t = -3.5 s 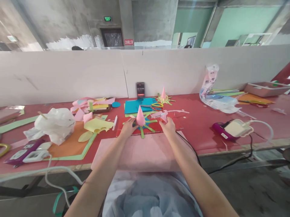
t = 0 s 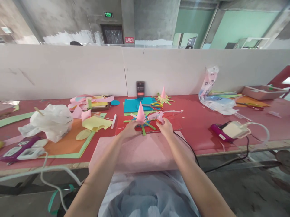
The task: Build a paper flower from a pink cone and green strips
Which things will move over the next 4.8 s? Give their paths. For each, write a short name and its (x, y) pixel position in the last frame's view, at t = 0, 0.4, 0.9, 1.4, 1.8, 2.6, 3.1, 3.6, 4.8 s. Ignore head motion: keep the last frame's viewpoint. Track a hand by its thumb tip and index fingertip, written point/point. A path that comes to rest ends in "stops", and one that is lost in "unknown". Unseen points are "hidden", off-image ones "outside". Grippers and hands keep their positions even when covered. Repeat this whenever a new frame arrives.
left hand: (141, 132)/(143, 126) (143, 131)/(144, 125) (142, 128)/(144, 126) (141, 126)/(142, 125) (138, 123)/(141, 122) (138, 124)/(141, 123) (137, 126)/(141, 123) stops

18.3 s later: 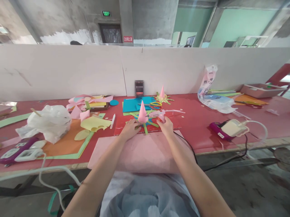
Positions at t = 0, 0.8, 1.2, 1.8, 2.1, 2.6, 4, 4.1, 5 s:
left hand: (140, 127)/(143, 125) (136, 126)/(140, 123) (134, 126)/(139, 123) (135, 124)/(138, 124) (136, 123)/(138, 122) (136, 124)/(139, 122) (140, 127)/(139, 122) stops

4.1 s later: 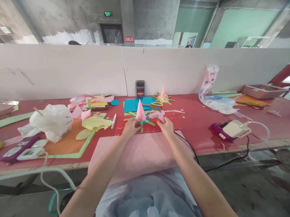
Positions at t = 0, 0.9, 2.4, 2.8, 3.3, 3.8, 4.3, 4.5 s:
pink hot glue gun: (159, 115) (156, 116) (154, 116) (154, 116) (159, 114) stops

